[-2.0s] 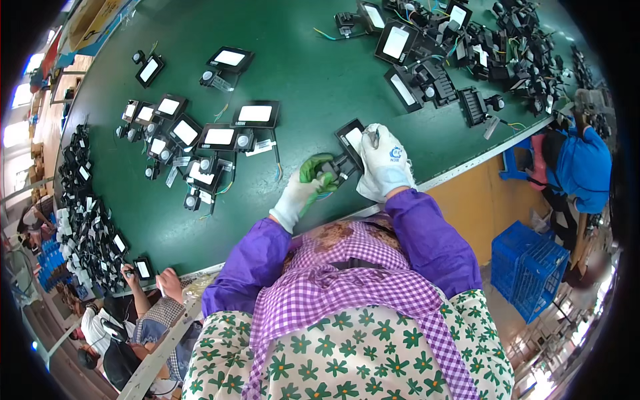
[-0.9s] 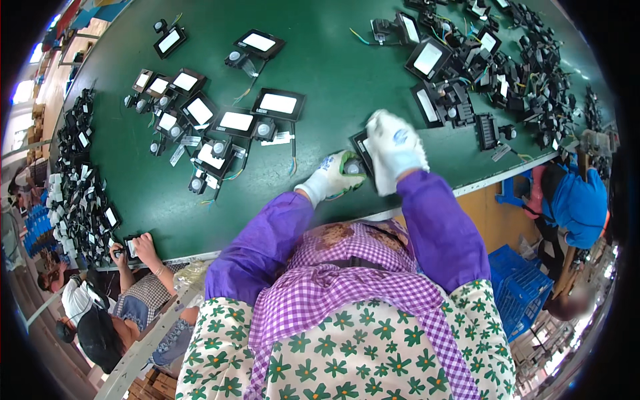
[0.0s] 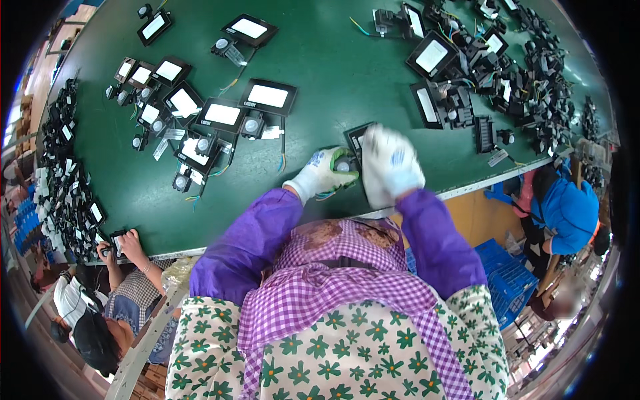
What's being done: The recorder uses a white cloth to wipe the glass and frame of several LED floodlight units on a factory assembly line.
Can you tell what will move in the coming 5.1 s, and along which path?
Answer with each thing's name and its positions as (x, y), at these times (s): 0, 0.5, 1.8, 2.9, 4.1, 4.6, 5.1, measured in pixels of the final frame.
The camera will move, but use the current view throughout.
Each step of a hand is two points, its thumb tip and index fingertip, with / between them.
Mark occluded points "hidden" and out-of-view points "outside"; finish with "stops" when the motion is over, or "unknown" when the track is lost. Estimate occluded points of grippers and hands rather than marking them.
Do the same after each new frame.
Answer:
white wiping cloth: (375, 180) (379, 157) (373, 168) (377, 170) (397, 179) (394, 170) (409, 170)
black LED floodlight with sensor: (356, 148) (358, 154) (354, 158) (309, 69) (237, 116) stops
black LED floodlight with sensor: (427, 105) (427, 105) (427, 105) (427, 105) (395, 129) (383, 131) (367, 133)
left hand: (353, 178)/(348, 159) (355, 178)/(351, 160) (359, 178)/(354, 157) (318, 86)/(310, 83) (378, 157)/(385, 140) (361, 177)/(375, 159) (351, 132)/(344, 123)
right hand: (370, 143)/(375, 141) (371, 110)/(375, 106) (360, 130)/(364, 124) (385, 129)/(390, 127) (417, 147)/(420, 142) (405, 128)/(411, 128) (411, 155)/(427, 150)

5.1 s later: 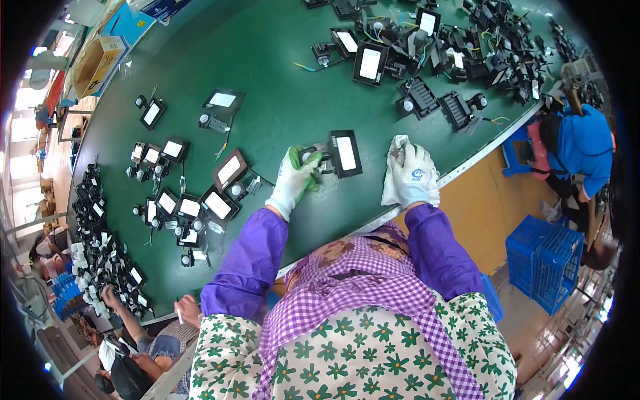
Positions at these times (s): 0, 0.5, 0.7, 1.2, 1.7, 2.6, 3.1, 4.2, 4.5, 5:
white wiping cloth: (396, 174) (394, 173) (377, 181) (362, 196) (365, 160) (378, 195) (369, 170) (387, 181) (392, 177) (393, 174)
black LED floodlight with sensor: (339, 154) (348, 160) (346, 164) (343, 161) (347, 163) (352, 163) (351, 166) (355, 163) stops
left hand: (322, 157)/(318, 152) (343, 184)/(332, 158) (347, 190)/(325, 158) (353, 191)/(330, 153) (359, 189)/(339, 154) (359, 188)/(339, 155) (361, 194)/(340, 159) (363, 191)/(336, 156) stops
right hand: (392, 159)/(406, 149) (394, 152)/(401, 142) (375, 167)/(378, 157) (337, 166)/(341, 159) (344, 132)/(349, 128) (360, 182)/(361, 175) (353, 139)/(358, 135) (366, 149)/(374, 150) stops

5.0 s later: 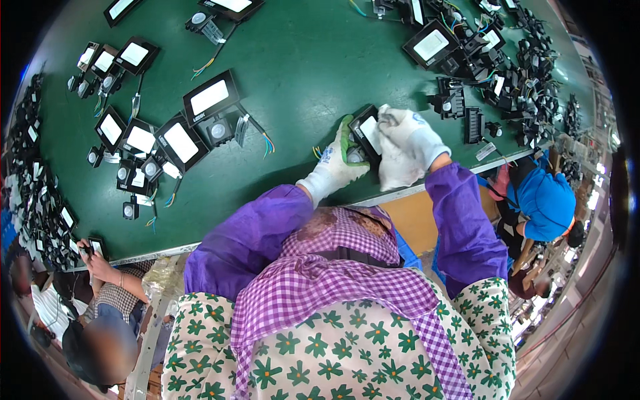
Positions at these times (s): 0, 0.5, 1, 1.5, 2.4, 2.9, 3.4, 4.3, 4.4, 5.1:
white wiping cloth: (397, 160) (386, 159) (387, 158) (383, 177) (380, 173) (411, 173) (392, 160) (414, 149) (409, 146) (380, 148)
black LED floodlight with sensor: (366, 135) (357, 139) (358, 138) (364, 136) (296, 76) (243, 39) stops
black LED floodlight with sensor: (450, 99) (450, 99) (450, 99) (450, 99) (450, 99) (420, 119) (387, 136) (351, 122) (351, 123) (356, 135)
left hand: (366, 169)/(347, 116) (363, 168)/(346, 117) (365, 165)/(349, 112) (367, 168)/(343, 122) (322, 66)/(325, 16) (402, 140)/(409, 132) (350, 170)/(368, 159) (334, 119)/(314, 99) (333, 121)/(313, 103) (340, 159)/(330, 130)
right hand: (382, 127)/(385, 122) (365, 125)/(370, 124) (369, 119)/(371, 112) (395, 152)/(398, 151) (400, 138)/(401, 141) (439, 148)/(439, 146) (408, 128)/(414, 125) (420, 143)/(430, 132) (414, 143)/(425, 131) (377, 115)/(381, 111)

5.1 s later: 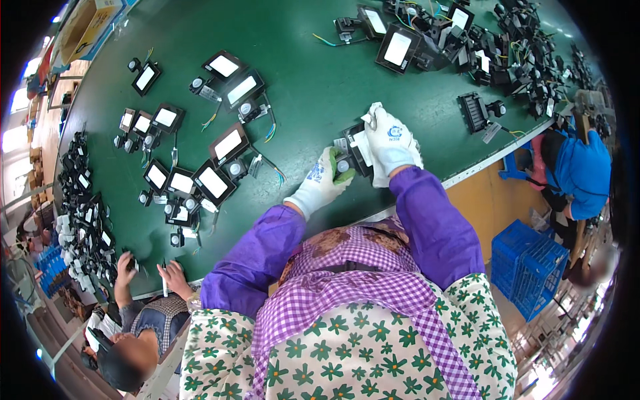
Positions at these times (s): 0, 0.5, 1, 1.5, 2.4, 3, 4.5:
white wiping cloth: (380, 158) (364, 168) (391, 174) (390, 188) (418, 174) (379, 190) (411, 139)
right hand: (368, 129)/(372, 124) (346, 135)/(349, 129) (358, 143)/(361, 135) (387, 151)/(392, 149) (427, 134)/(434, 135) (356, 153)/(359, 144) (354, 133)/(361, 139)

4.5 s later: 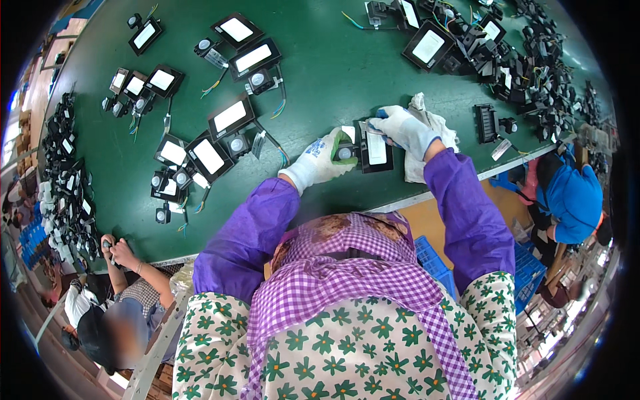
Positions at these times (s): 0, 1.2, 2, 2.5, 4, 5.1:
white wiping cloth: (426, 140) (405, 164) (381, 131) (378, 157) (434, 168) (409, 149)
black LED floodlight with sensor: (371, 147) (369, 142) (359, 145) (355, 146) (295, 103) (295, 103)
black LED floodlight with sensor: (428, 46) (428, 46) (428, 46) (428, 46) (406, 118) (390, 121)
left hand: (354, 165)/(347, 144) (355, 164)/(347, 142) (357, 165)/(347, 142) (358, 166)/(345, 138) (395, 126)/(384, 106) (386, 135)/(372, 119)
right hand: (369, 123)/(375, 130) (377, 144)/(377, 132) (352, 102)/(354, 93) (363, 125)/(364, 116) (452, 141)/(451, 140) (405, 107)/(408, 102)

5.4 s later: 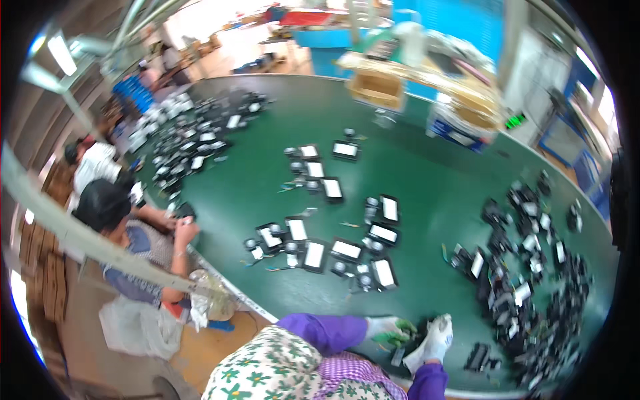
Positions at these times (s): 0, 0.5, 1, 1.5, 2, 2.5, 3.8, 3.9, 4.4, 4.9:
white wiping cloth: (419, 353) (419, 348) (415, 352) (448, 348) (436, 341) (428, 341) (445, 337) (435, 356) (431, 364) (456, 341)
left hand: (406, 338)/(413, 335) (406, 330)/(411, 321) (417, 341)/(409, 321) (409, 346)/(413, 315) (413, 348)/(426, 322) (410, 349)/(422, 322) (412, 352)/(422, 325) (413, 351)/(424, 323) (414, 348)/(427, 323) (402, 346)/(411, 322)
right hand: (438, 320)/(440, 315) (440, 313)/(446, 309) (430, 320)/(437, 313) (467, 329)/(469, 329) (441, 319)/(443, 319) (438, 316)/(440, 316) (423, 328)/(432, 313) (424, 340)/(430, 332) (421, 342)/(428, 334) (471, 320)/(476, 321)

